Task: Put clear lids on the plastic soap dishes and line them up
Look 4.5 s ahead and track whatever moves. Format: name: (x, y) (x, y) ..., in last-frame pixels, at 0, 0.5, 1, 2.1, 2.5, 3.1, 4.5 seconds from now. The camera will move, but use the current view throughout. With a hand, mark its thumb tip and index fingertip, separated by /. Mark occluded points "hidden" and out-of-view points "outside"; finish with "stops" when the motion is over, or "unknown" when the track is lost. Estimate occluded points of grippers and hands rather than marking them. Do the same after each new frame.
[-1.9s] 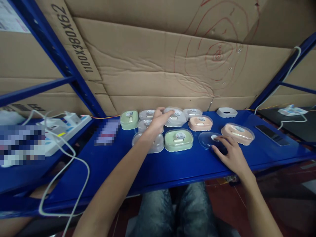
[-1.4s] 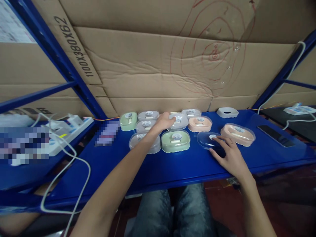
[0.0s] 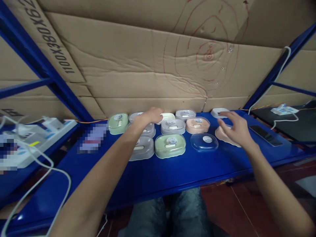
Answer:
white soap dish insert: (168, 117) (168, 117) (168, 117) (146, 124) (151, 129) (159, 117) hidden
grey soap dish shell: (220, 113) (216, 114) hidden (152, 115) (154, 115) (158, 118) (160, 125)
clear oval lid: (204, 142) (204, 142) (204, 142) (204, 142) (204, 142) (204, 142) (161, 121)
left hand: (162, 118)/(164, 115) (160, 125)/(166, 119) (163, 125)/(164, 117) (161, 127)/(151, 105) (153, 116)/(154, 113) (155, 124)/(152, 109) (148, 111)/(158, 113)

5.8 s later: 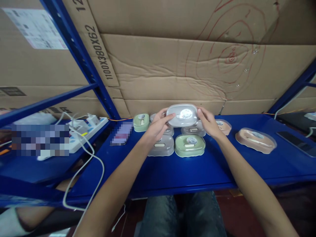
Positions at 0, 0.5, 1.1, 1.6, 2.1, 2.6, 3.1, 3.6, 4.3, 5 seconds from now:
grey soap dish with clear lid: (194, 130) (194, 130) (191, 127) (191, 127) (191, 128) (184, 129) stops
pink soap dish with clear lid: (256, 140) (256, 140) (256, 140) (256, 140) (256, 140) (256, 140) (256, 140) (236, 132) (230, 128) (223, 121)
pink soap dish shell: (223, 127) (223, 127) (223, 127) (213, 129) (208, 129) stops
clear oval lid: (223, 124) (223, 124) (223, 124) (213, 125) (208, 126) stops
left hand: (176, 113)/(173, 109) (185, 110)/(182, 108) (193, 128)/(191, 122) (191, 130)/(190, 121) (189, 126)/(186, 119) (178, 130)/(177, 123) (160, 122)/(155, 116) (158, 121)/(152, 118) stops
right hand: (197, 110)/(192, 108) (196, 119)/(197, 119) (194, 121)/(199, 121) (211, 115)/(215, 119) (205, 116)/(210, 116) (204, 117)/(206, 116) (236, 115)/(243, 116) (229, 118)/(229, 117) (226, 121)/(239, 120) (223, 120)/(228, 115)

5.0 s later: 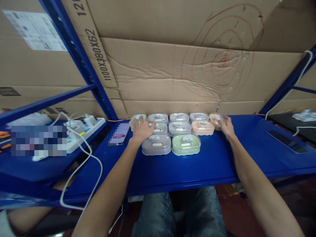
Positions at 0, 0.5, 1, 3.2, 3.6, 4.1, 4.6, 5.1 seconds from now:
left hand: (154, 122)/(148, 120) (147, 120)/(142, 118) unknown
right hand: (218, 120)/(223, 116) (216, 119)/(221, 116) (215, 119)/(222, 115) (215, 120)/(222, 116) (215, 120)/(222, 117) (215, 120)/(222, 117) (210, 117)/(217, 108) (158, 161)/(161, 136)

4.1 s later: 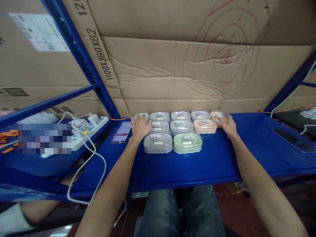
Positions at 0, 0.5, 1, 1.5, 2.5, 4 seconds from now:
grey soap dish with clear lid: (158, 144) (158, 144) (158, 143) (185, 150) (231, 133) (233, 118)
green soap dish with clear lid: (188, 143) (188, 143) (189, 141) (220, 149) (266, 138) (255, 131)
right hand: (217, 118)/(225, 115) (212, 116)/(220, 106) (160, 159)/(162, 134) (196, 159)/(189, 143) (241, 139)/(239, 129) (234, 123)/(245, 115)

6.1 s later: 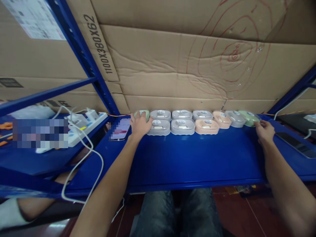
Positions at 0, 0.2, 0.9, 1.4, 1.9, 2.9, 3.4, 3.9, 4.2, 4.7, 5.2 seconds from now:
pink soap dish shell: (207, 128) (207, 128) (207, 128) (207, 128) (207, 128) (208, 131) (203, 142) (191, 124) (185, 120) (181, 125) (162, 112)
clear oval lid: (207, 124) (207, 124) (207, 124) (207, 124) (207, 124) (208, 128) (204, 138) (192, 119) (189, 117) (188, 116) (206, 108)
left hand: (151, 117)/(146, 114) (151, 117)/(146, 114) (151, 117)/(146, 114) (149, 115)/(147, 114) (149, 115)/(148, 114) (170, 129)/(169, 118) (176, 130)/(176, 118) (173, 124)/(179, 117) (174, 115)/(173, 107) (179, 122)/(177, 112) (150, 102)/(159, 105)

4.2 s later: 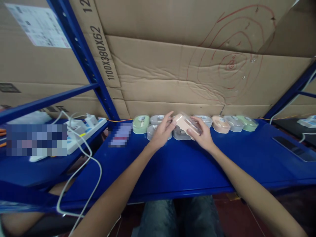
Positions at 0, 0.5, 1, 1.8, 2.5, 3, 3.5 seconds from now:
pink soap dish shell: (187, 125) (182, 130) (163, 118) (166, 119) (178, 123) (192, 123) (215, 113)
clear oval lid: (190, 122) (189, 122) (206, 113) (208, 135) stops
white soap dish insert: hidden hidden hidden hidden hidden (188, 133) (196, 150)
left hand: (176, 121)/(175, 112) (182, 128)/(178, 117) (153, 108)/(161, 111) (158, 109)/(164, 113) (177, 121)/(170, 115) (190, 133)/(184, 120) (198, 162)/(196, 143)
right hand: (187, 129)/(189, 118) (197, 125)/(191, 120) (217, 116)/(207, 113) (209, 141)/(205, 133) (202, 128)/(200, 119) (205, 126)/(194, 128) (220, 119)/(209, 114)

